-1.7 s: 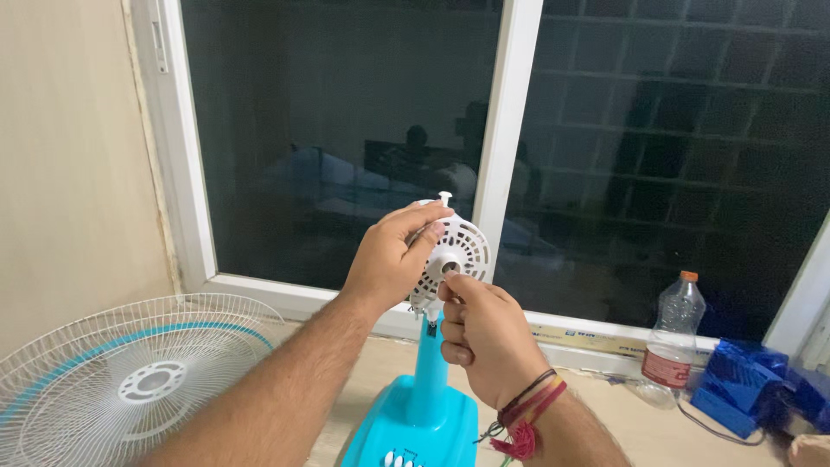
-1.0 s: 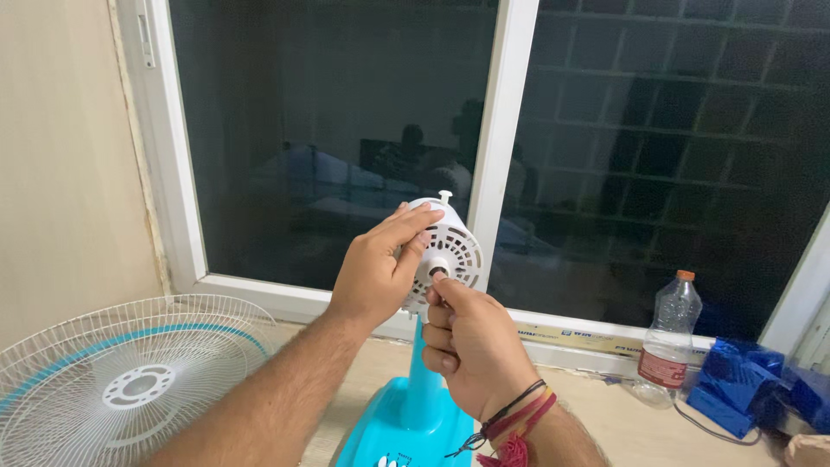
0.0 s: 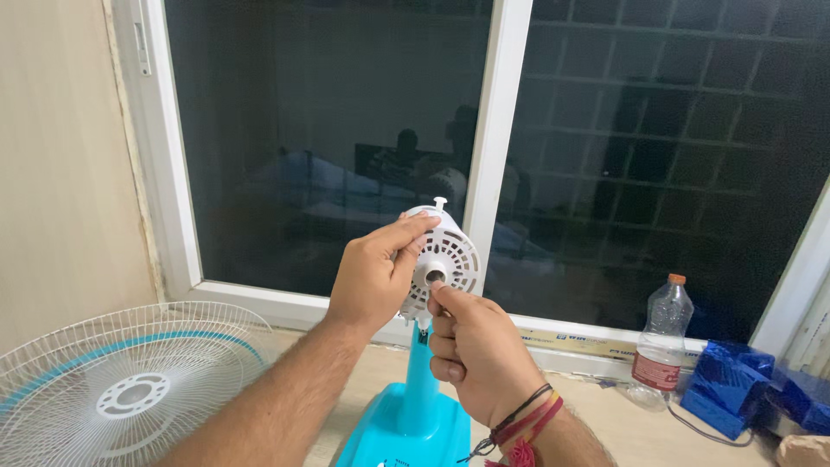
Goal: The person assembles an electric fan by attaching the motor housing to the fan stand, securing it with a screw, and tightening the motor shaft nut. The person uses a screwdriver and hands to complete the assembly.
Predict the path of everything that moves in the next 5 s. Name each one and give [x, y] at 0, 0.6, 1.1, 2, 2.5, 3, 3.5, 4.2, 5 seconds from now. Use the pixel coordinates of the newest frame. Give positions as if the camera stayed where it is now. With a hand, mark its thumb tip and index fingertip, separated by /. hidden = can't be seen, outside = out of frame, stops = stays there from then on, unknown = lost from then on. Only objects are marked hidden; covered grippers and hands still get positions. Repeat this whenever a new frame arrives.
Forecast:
white vented fan motor housing: [437, 259] [443, 258] [440, 258] [438, 258] [437, 260] [436, 260] [431, 255] [420, 261] [421, 257]
small metal screw: hidden hidden hidden hidden hidden [485, 268] [457, 262] [446, 252] [449, 240]
left hand: [421, 234]/[435, 217] [423, 261]/[441, 234] [442, 296]/[438, 235] [438, 297]/[435, 235] [437, 288]/[429, 230] [439, 289]/[427, 228] [432, 291]/[434, 276] [456, 291]/[383, 263] [444, 278]/[380, 258]
right hand: [440, 282]/[441, 311] [447, 279]/[447, 306] [444, 280]/[444, 309] [437, 282]/[442, 322] [468, 268]/[464, 300] [494, 266]/[484, 267] [462, 260]/[458, 263] [449, 261]/[450, 257] [451, 252]/[454, 246]

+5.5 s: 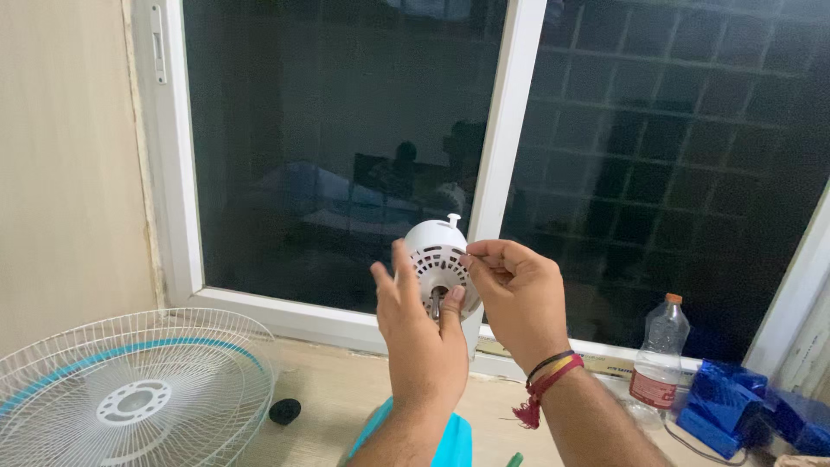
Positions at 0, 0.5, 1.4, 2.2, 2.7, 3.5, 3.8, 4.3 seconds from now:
left hand: [458, 287]/[397, 247] [456, 289]/[387, 292] [457, 291]/[442, 312] [459, 291]/[449, 306] [462, 288]/[452, 307] [468, 290]/[458, 308] [469, 293]/[457, 309] [468, 294]/[457, 315]

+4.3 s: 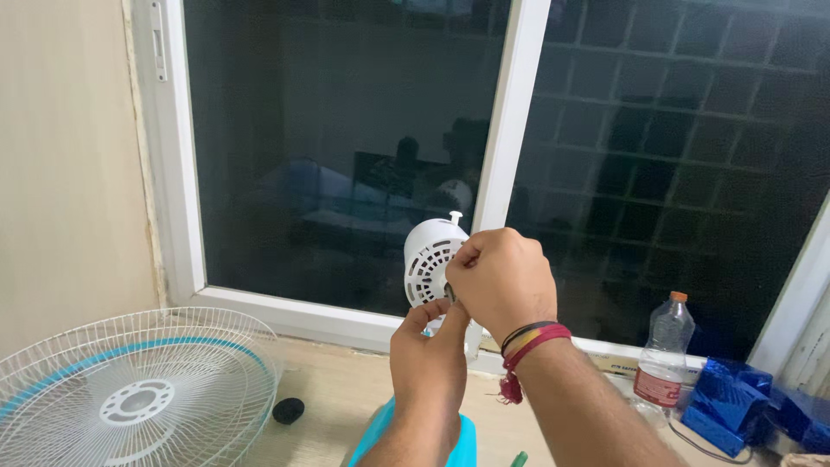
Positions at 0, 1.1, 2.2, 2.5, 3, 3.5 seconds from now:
left hand: [469, 294]/[458, 315] [467, 287]/[459, 304] [474, 287]/[458, 307] [471, 290]/[461, 310] [481, 292]/[461, 317] [477, 301]/[464, 340]

